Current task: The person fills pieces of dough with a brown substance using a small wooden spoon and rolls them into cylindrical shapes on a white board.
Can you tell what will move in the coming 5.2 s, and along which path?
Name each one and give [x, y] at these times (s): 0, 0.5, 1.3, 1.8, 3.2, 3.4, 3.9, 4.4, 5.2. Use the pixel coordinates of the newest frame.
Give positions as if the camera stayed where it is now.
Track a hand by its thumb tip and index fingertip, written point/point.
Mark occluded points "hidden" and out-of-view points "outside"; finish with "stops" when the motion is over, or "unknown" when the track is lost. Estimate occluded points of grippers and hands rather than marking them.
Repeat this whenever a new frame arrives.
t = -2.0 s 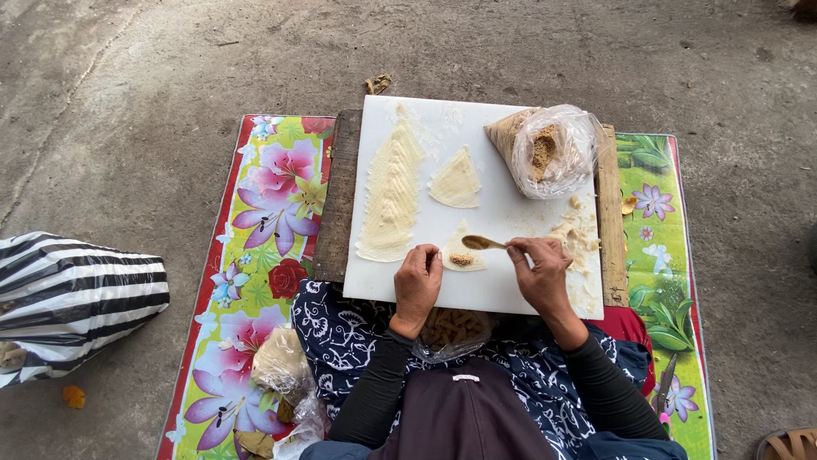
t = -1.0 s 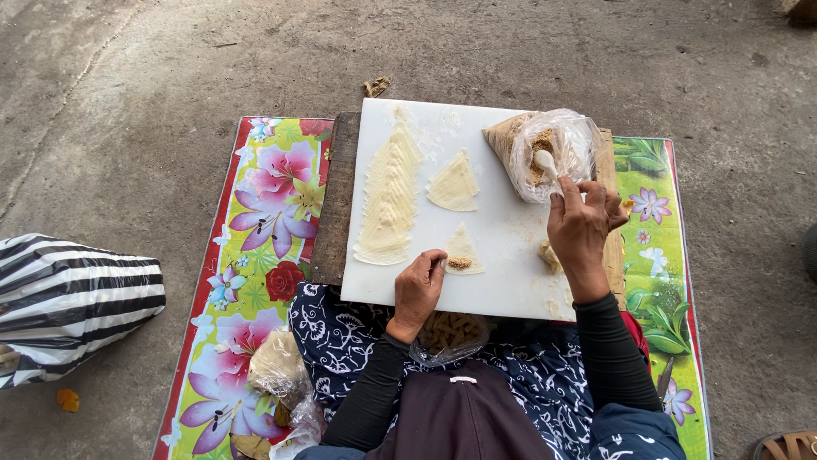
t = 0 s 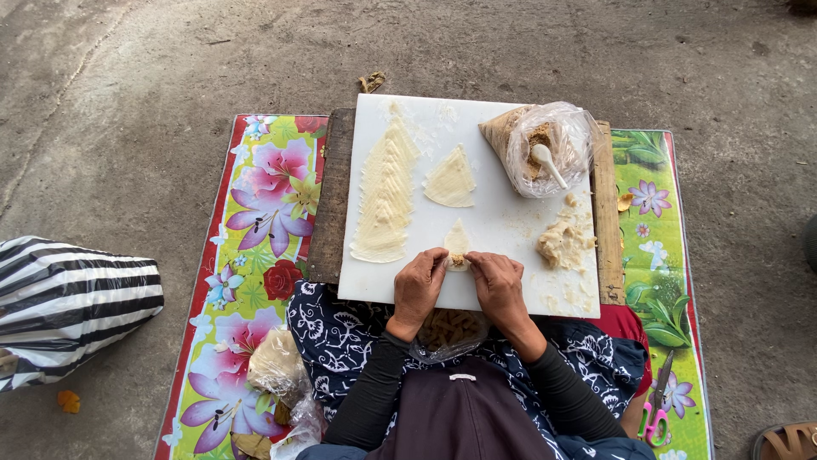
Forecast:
left hand: [447, 261]/[443, 251] [448, 262]/[446, 254] [452, 275]/[450, 260] [455, 277]/[450, 263] [449, 254]/[448, 247] [449, 258]/[447, 251] [448, 253]/[442, 250] [450, 251]/[445, 246] [453, 244]/[445, 243]
right hand: [471, 266]/[468, 254] [461, 265]/[463, 254] [466, 275]/[458, 261] [468, 267]/[461, 256] [458, 262]/[458, 255] [457, 259]/[458, 253] [460, 257]/[455, 251] [457, 253]/[459, 247] [464, 247]/[460, 240]

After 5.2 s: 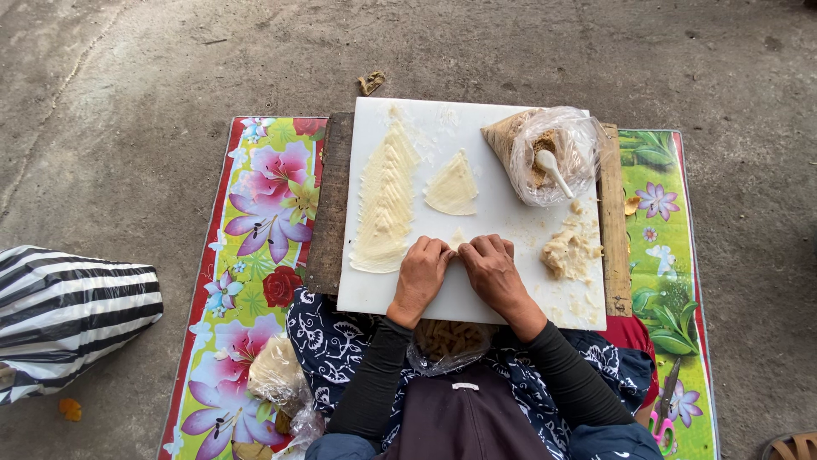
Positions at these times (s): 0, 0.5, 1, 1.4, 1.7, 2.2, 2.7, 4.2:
thin dough wrapper: [452, 189] [452, 189] [452, 189] [452, 189] [452, 189] [452, 189] [452, 189] [461, 173]
left hand: [453, 252]/[445, 251] [452, 252]/[447, 247] [450, 244]/[448, 240] [454, 250]/[447, 248] [449, 258]/[445, 251] [430, 253]/[433, 241] [430, 252]/[433, 241] [472, 197]/[463, 198]
right hand: [465, 256]/[461, 248] [465, 254]/[462, 246] [466, 252]/[462, 242] [469, 256]/[463, 247] [471, 280]/[466, 256] [446, 249]/[470, 211] [459, 243]/[460, 232] [540, 225]/[550, 209]

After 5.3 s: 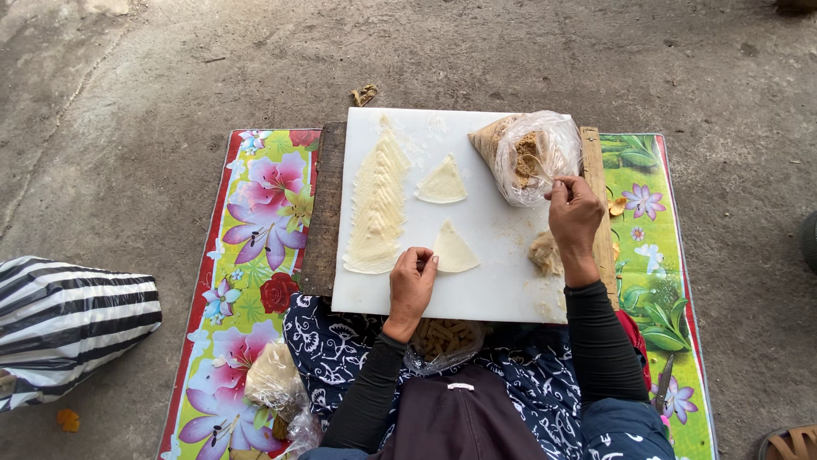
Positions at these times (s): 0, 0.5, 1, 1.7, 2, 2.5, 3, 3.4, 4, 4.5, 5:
small spoon: [541, 176] [536, 177] [522, 199] [457, 250] [457, 250] [460, 249] [459, 247] [458, 246] [533, 156] [528, 170] [528, 170]
right hand: [558, 180]/[555, 180] [557, 182]/[552, 180] [550, 214]/[545, 209] [481, 254]/[479, 248] [482, 252]/[480, 246] [485, 252]/[484, 247] [485, 251]/[482, 247] [486, 248]/[484, 244] [543, 173]/[551, 164] [469, 272]/[475, 256] [455, 262]/[453, 252]

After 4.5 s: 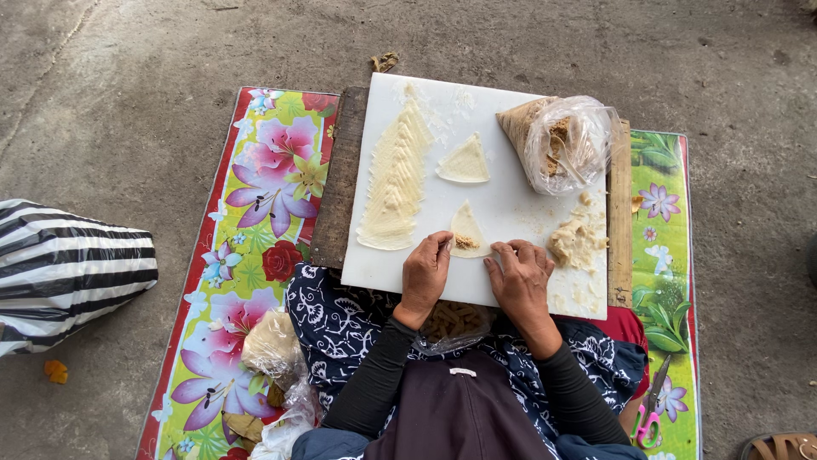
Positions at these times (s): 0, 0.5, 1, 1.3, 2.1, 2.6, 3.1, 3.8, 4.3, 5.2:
thin dough wrapper: [466, 235] [464, 233] [462, 226] [463, 226] [462, 227] [464, 224] stops
left hand: [450, 244]/[448, 234] [453, 245]/[452, 238] [456, 247]/[456, 237] [459, 258]/[456, 240] [459, 264]/[458, 241] [456, 235]/[454, 229] [459, 239]/[456, 231] [456, 239]/[456, 235] [460, 234]/[451, 229] [457, 230]/[448, 228]
right hand: [488, 262]/[495, 247] [476, 250]/[474, 240] [466, 252]/[468, 240] [474, 257]/[467, 242] [472, 255]/[466, 242] [470, 241]/[467, 232] [464, 246]/[468, 239] [468, 242]/[468, 236] [466, 239]/[469, 235] [463, 233]/[466, 230]

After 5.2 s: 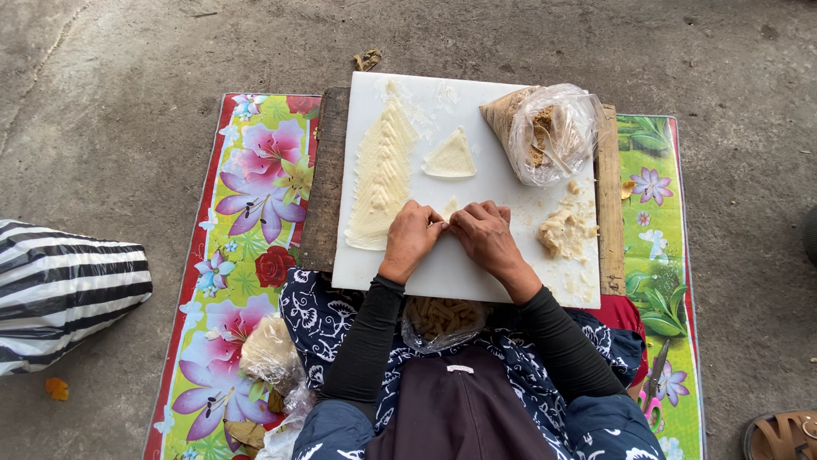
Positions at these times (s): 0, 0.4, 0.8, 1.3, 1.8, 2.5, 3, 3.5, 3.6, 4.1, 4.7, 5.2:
thin dough wrapper: [449, 213] [451, 213] [451, 211] [450, 238] [459, 218] [460, 232] [456, 242] [449, 267] [445, 290] hidden hidden hidden
thin dough wrapper: [451, 157] [451, 157] [451, 157] [451, 157] [451, 157] [451, 157] [451, 157] [451, 157] [451, 157] [451, 163] [461, 203] [456, 221]
left hand: [445, 225]/[436, 224] [446, 219]/[440, 215] [445, 222]/[443, 214] [444, 239]/[440, 222] [435, 236]/[430, 221] [445, 244]/[443, 218] [450, 248]/[450, 235] [438, 240]/[441, 237] [427, 219]/[426, 216] [431, 173]/[417, 171] [448, 200]/[444, 208] [444, 228]/[439, 226]
right hand: [451, 228]/[454, 224] [453, 223]/[455, 212] [454, 220]/[456, 214] [452, 258]/[464, 224] [449, 239]/[464, 195] [472, 236]/[468, 218] [465, 254]/[465, 238] [458, 279]/[459, 269] [456, 300]/[454, 291] [478, 316]/[475, 303] [551, 225]/[560, 214] [562, 161]/[569, 162]

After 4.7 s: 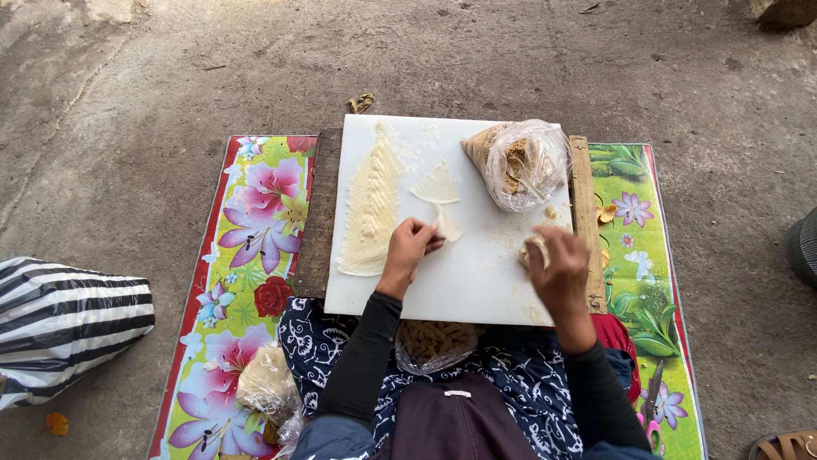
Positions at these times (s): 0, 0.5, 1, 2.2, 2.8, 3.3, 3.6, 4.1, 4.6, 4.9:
small spoon: [522, 181] [529, 170] [530, 171] [447, 269] [464, 262] [530, 171] [522, 179] stops
thin dough wrapper: [446, 226] [441, 243] [460, 256] [439, 263] [437, 266] [440, 264] [440, 264] stops
left hand: [433, 224]/[430, 231] [430, 250]/[425, 249] [443, 251]/[444, 254] [416, 271]/[410, 262] [413, 268]/[410, 265] [416, 277]/[417, 265] [420, 276]/[420, 263] [432, 278]/[431, 268] stops
right hand: [528, 244]/[536, 234] [536, 186]/[543, 187] [542, 186]/[545, 191] [471, 277]/[472, 272] [486, 271]/[488, 269] [535, 188]/[544, 180] [506, 239]/[513, 223] [461, 282]/[456, 270] [449, 280]/[447, 270] [446, 281]/[444, 272]

